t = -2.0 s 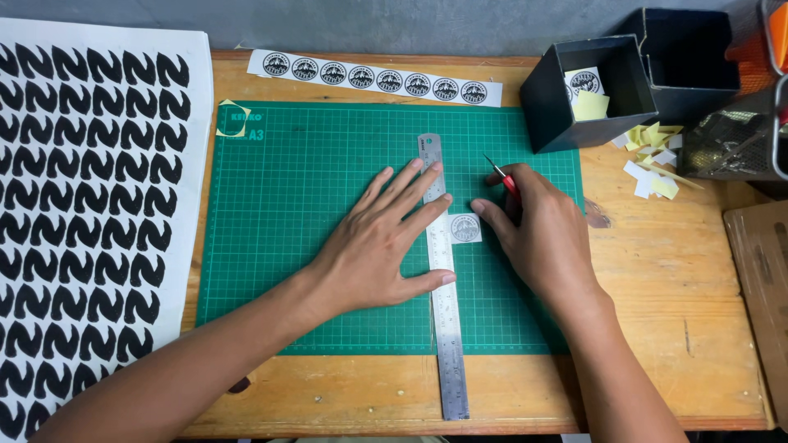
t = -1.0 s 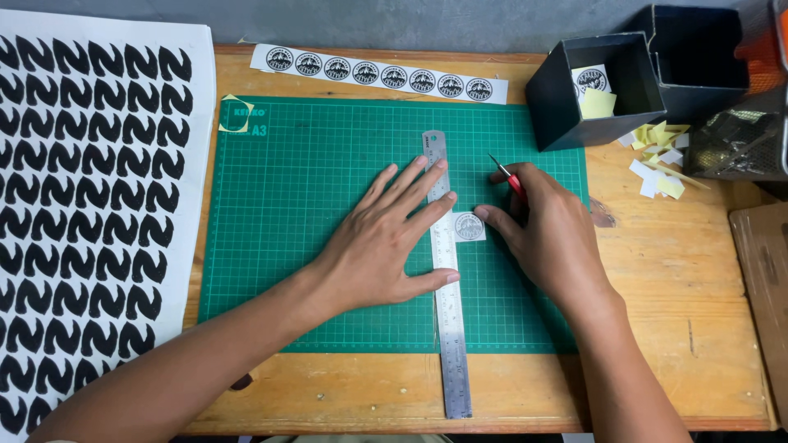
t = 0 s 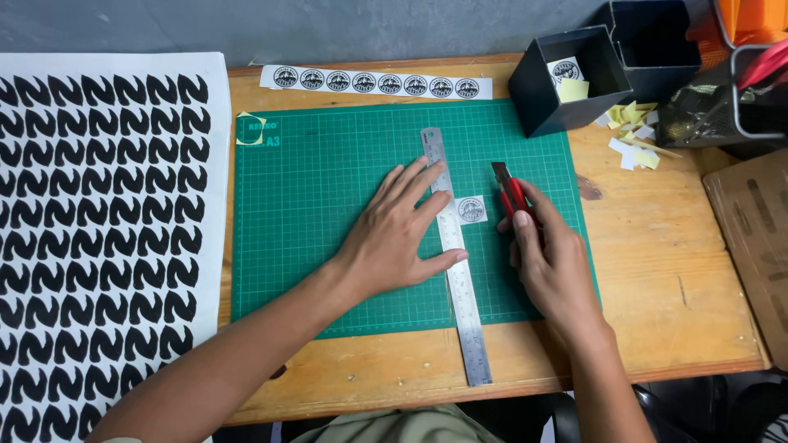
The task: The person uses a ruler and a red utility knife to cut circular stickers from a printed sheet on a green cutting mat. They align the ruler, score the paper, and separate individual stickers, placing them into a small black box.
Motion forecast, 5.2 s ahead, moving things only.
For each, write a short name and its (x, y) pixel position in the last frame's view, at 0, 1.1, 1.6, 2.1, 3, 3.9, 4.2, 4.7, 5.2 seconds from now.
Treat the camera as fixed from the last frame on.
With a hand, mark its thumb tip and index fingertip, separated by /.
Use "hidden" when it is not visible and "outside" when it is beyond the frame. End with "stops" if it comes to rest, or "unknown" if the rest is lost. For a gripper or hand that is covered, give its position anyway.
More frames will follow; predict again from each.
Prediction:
red utility knife: (516, 202) (455, 236) (452, 268) (534, 234) (623, 232) stops
single square sticker with round logo: (472, 210) (472, 210) (493, 256) (493, 295) (493, 295) (490, 290) (542, 155) (568, 70) (568, 70)
left hand: (465, 254)/(450, 201) (455, 242)/(450, 202) (455, 245)/(445, 211) (454, 242)/(447, 202) (453, 243)/(451, 198) (454, 241)/(452, 197) (450, 239)/(455, 196) (470, 243)/(460, 172) (441, 212)/(429, 186)
right hand: (521, 214)/(514, 185) (467, 257)/(476, 205) (474, 305)/(482, 247) (552, 253)/(547, 205) (494, 314)/(515, 268) (497, 291)/(501, 254) (553, 160)/(575, 120) (502, 162)/(498, 138) (459, 224)/(455, 198)

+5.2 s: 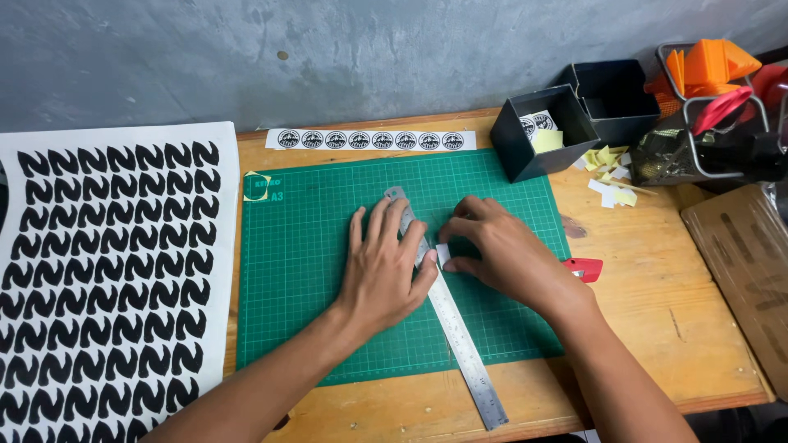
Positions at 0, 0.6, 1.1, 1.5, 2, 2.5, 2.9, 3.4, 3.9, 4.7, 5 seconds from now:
red utility knife: (575, 271) (575, 271) (575, 271) (575, 271) (575, 271) (575, 271) (575, 271) (575, 271) (575, 271) (511, 269) (456, 245)
strip of round logo stickers: (371, 140) (371, 140) (371, 140) (371, 140) (370, 141) (369, 141) (378, 146) (380, 146) (376, 150) (382, 205) (373, 192)
small paper offcut: (443, 253) (441, 246) (593, 191) hidden hidden hidden hidden hidden hidden hidden hidden
left hand: (434, 256)/(422, 233) (442, 252)/(436, 250) (449, 251)/(440, 248) (410, 221)/(420, 200) (394, 194)/(396, 152) (418, 203)/(405, 156) (420, 202)/(403, 150) (413, 201)/(403, 171) (415, 198)/(400, 167) (381, 228)/(405, 210) (383, 216)/(393, 197)
right hand: (452, 267)/(447, 243) (442, 256)/(452, 258) (602, 195)/(604, 176) (527, 206)/(521, 194) (463, 190)/(466, 146) (459, 193)/(460, 151) (459, 193)/(461, 143) (468, 181)/(462, 161) (490, 211)/(473, 175) (513, 286)/(521, 269) (455, 254)/(459, 237)

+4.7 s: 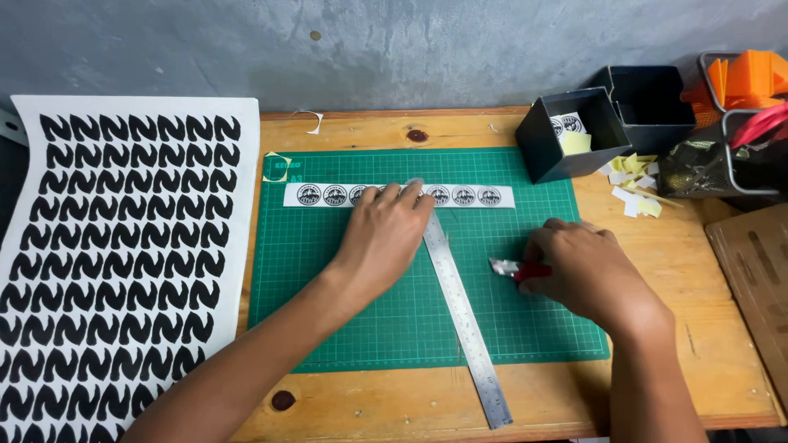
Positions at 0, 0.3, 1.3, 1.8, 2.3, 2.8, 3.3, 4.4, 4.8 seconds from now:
steel ruler: (458, 302) (458, 302) (471, 294) (493, 271) (493, 279) (499, 279) (502, 281) (483, 274) (483, 274)
red utility knife: (534, 271) (488, 240) (480, 234) (521, 209) (513, 213) (519, 212) (539, 213) (511, 224) (515, 214)
strip of round logo stickers: (399, 196) (390, 182) (383, 177) (409, 250) (416, 253) (421, 256) (427, 263) (418, 256) (410, 249)
left hand: (398, 218)/(424, 203) (401, 207)/(412, 188) (386, 193)/(404, 187) (415, 279)/(423, 287) (453, 333)/(469, 267) (493, 308)/(491, 245) (507, 323)/(488, 250) (447, 266)/(441, 245) (435, 250)/(435, 235)
right hand: (526, 288)/(536, 271) (472, 251)/(477, 234) (458, 264)/(475, 234) (496, 236)/(513, 207) (490, 243)/(509, 209) (500, 243)/(523, 205) (526, 255)/(545, 208) (510, 273)/(511, 221) (513, 261)/(518, 212)

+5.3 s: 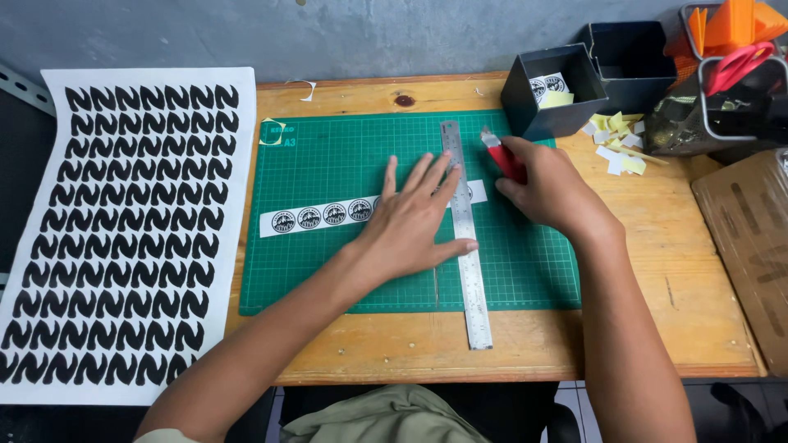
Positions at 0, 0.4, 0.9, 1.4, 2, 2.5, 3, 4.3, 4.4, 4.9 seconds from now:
left hand: (473, 245)/(457, 171) (482, 254)/(460, 173) (476, 252)/(459, 176) (470, 254)/(460, 174) (477, 250)/(464, 171) (478, 257)/(466, 171) stops
right hand: (499, 189)/(503, 146) (478, 178)/(482, 142) (486, 193)/(484, 157) (480, 193)/(488, 168) (479, 193)/(489, 170) (478, 192)/(485, 164) (476, 190)/(488, 167) stops

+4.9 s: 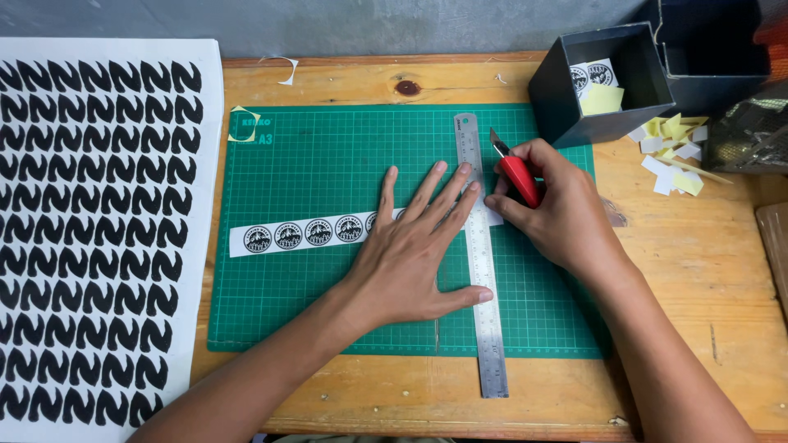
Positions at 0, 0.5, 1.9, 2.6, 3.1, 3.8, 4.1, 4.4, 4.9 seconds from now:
red utility knife: (520, 180) (540, 204) (493, 318) (513, 191) (529, 213) stops
left hand: (492, 296)/(480, 187) (492, 294)/(479, 196) (486, 296)/(474, 212) (486, 303)/(470, 218) (487, 304)/(474, 219) stops
right hand: (488, 199)/(506, 177) (541, 206)/(525, 193) (515, 295)/(520, 243) (532, 200)/(524, 146) (489, 218)/(480, 170) (487, 220)/(486, 164) (500, 220)/(484, 158) (493, 215)/(486, 150) (498, 197)/(494, 138)

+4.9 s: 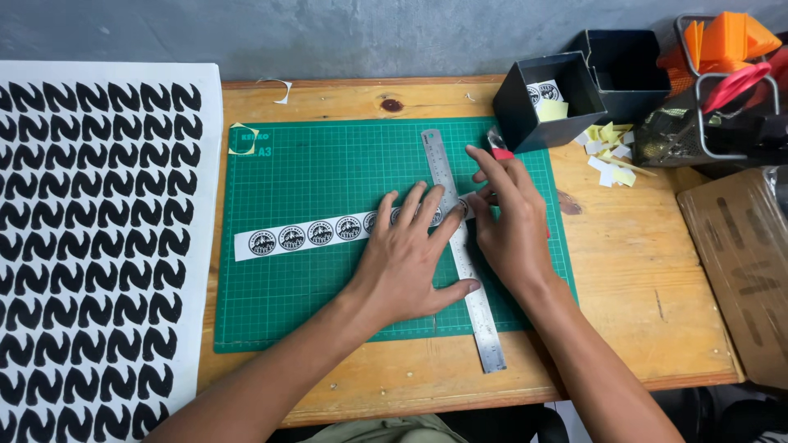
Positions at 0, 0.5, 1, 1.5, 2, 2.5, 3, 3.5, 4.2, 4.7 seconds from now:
red utility knife: (507, 164) (507, 164) (507, 164) (507, 164) (507, 164) (522, 174) (508, 169) (506, 153) (506, 142) (502, 143)
strip of round logo stickers: (359, 226) (360, 224) (358, 227) (357, 227) (359, 227) (370, 225) (374, 224) stops
left hand: (476, 286)/(461, 212) (473, 285)/(460, 205) (473, 285)/(460, 205) (472, 284)/(460, 204) (439, 228)/(447, 189) (421, 215)/(404, 155) (479, 261)/(453, 186) (476, 271)/(456, 185) (478, 277)/(454, 188) (476, 275)/(451, 189)
right hand: (476, 196)/(471, 144) (477, 203)/(490, 147) (478, 197)/(473, 144) (500, 181)/(505, 128) (655, 151)/(650, 139) (515, 203)/(525, 177) (482, 200)/(502, 181) (477, 193)/(504, 186) stops

